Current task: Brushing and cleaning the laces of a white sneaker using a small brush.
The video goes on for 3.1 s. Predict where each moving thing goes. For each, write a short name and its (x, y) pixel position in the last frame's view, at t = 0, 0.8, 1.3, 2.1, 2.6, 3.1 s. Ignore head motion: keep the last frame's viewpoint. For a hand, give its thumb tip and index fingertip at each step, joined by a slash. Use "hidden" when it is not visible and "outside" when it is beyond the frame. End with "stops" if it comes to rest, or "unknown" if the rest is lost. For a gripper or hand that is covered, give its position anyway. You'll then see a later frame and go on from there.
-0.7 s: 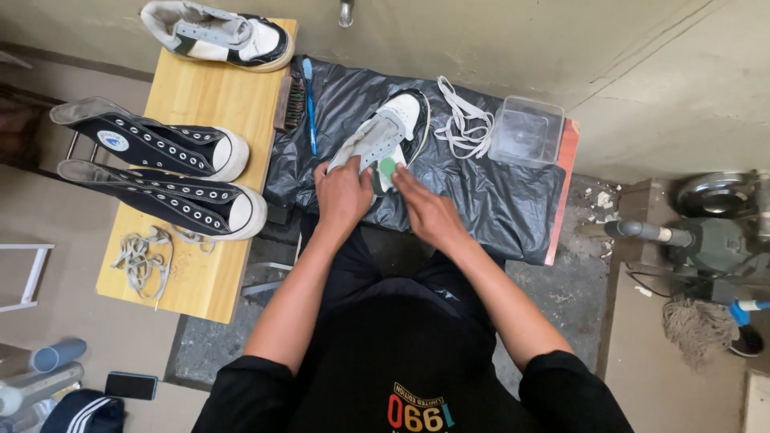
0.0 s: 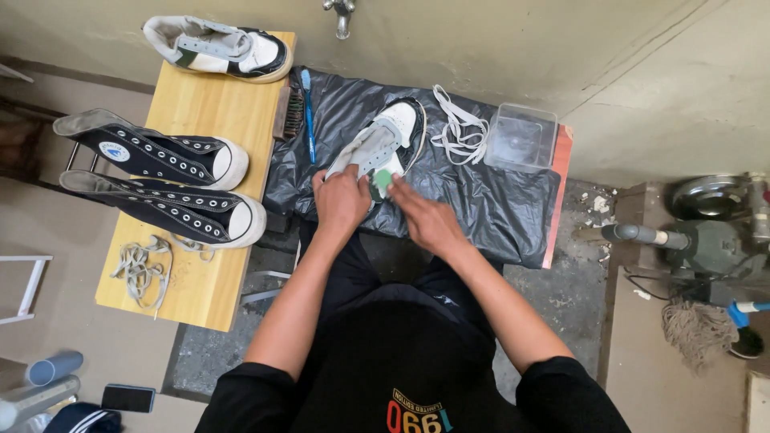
small green scrubbing pad: (383, 179) (375, 182) (399, 148) (400, 114) (386, 157) (383, 146)
right hand: (407, 210)/(383, 190) (401, 213)/(378, 192) (414, 183)/(397, 159) (417, 147)/(400, 122) (406, 183)/(390, 163) (409, 189)/(385, 154)

